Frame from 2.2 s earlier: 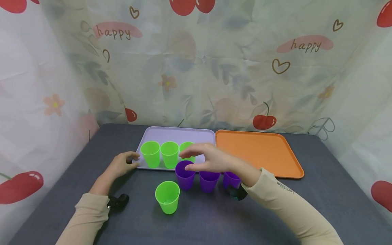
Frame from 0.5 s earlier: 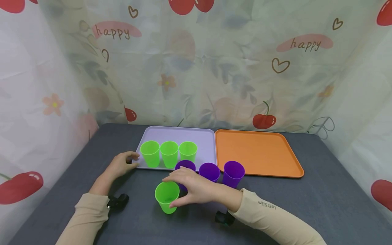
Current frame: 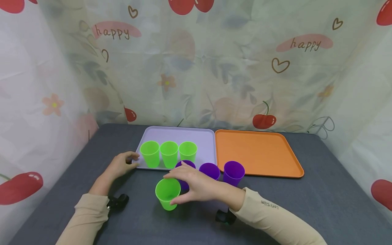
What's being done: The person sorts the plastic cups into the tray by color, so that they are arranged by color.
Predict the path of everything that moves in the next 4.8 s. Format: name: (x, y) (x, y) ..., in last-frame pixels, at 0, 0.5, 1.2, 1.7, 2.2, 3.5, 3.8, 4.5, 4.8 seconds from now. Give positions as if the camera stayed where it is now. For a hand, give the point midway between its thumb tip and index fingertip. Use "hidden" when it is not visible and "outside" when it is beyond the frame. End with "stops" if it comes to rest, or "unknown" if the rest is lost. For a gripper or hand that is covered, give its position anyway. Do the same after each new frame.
green plastic cup: (168, 193) (174, 182) (184, 171) (193, 164) (200, 158) (217, 143) (217, 141) (215, 142) (214, 144)
right hand: (169, 189) (175, 177) (186, 165) (194, 158) (202, 153) (217, 137) (218, 136) (216, 136) (215, 138)

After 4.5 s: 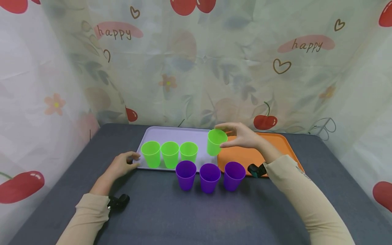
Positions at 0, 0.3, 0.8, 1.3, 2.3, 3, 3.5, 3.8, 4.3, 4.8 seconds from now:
green plastic cup: (216, 142) (215, 145) (212, 151) (210, 155) stops
right hand: (217, 137) (216, 138) (213, 144) (210, 148) (209, 148) (226, 139) (258, 143) (276, 150) (288, 162) (287, 167)

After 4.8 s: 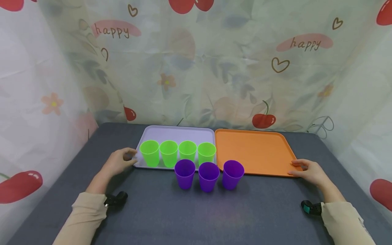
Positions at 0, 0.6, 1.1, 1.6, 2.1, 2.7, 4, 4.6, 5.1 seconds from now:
purple plastic cup: (185, 174) (185, 174) (185, 174) (185, 174) (183, 173) (183, 168) (200, 146) (213, 142) (221, 141)
left hand: (140, 155) (157, 145) (188, 165) (189, 167) (189, 166) (188, 162) (204, 143) (217, 138) (224, 138)

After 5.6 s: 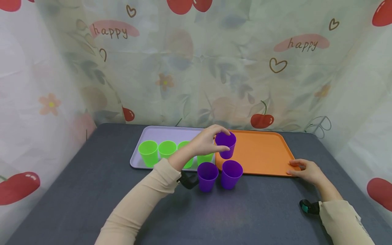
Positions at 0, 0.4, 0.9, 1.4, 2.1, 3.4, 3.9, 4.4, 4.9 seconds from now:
purple plastic cup: (225, 144) (228, 148) (229, 153) stops
left hand: (228, 142) (231, 146) (231, 151) (230, 152) (230, 151) (212, 162) (210, 169) stops

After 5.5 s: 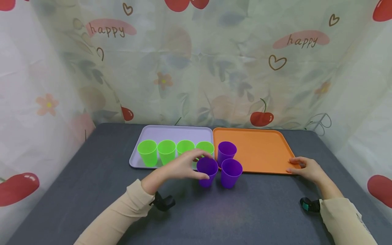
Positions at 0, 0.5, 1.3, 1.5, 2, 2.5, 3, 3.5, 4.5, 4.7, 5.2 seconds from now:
purple plastic cup: (207, 172) (208, 168) (209, 161) (209, 159) (213, 156) (219, 151) (228, 146) (242, 145) (248, 149) (248, 150) (246, 153)
left hand: (210, 166) (211, 162) (212, 156) (212, 155) (215, 152) (221, 146) (231, 141) (243, 141) (251, 145) (250, 146) (249, 148)

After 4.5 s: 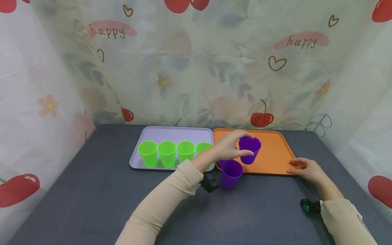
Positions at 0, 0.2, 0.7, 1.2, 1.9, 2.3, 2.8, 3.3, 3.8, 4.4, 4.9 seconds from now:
left hand: (251, 146) (251, 147) (249, 149) (248, 151) (249, 150) (245, 150) (238, 162) (234, 167) (233, 169) stops

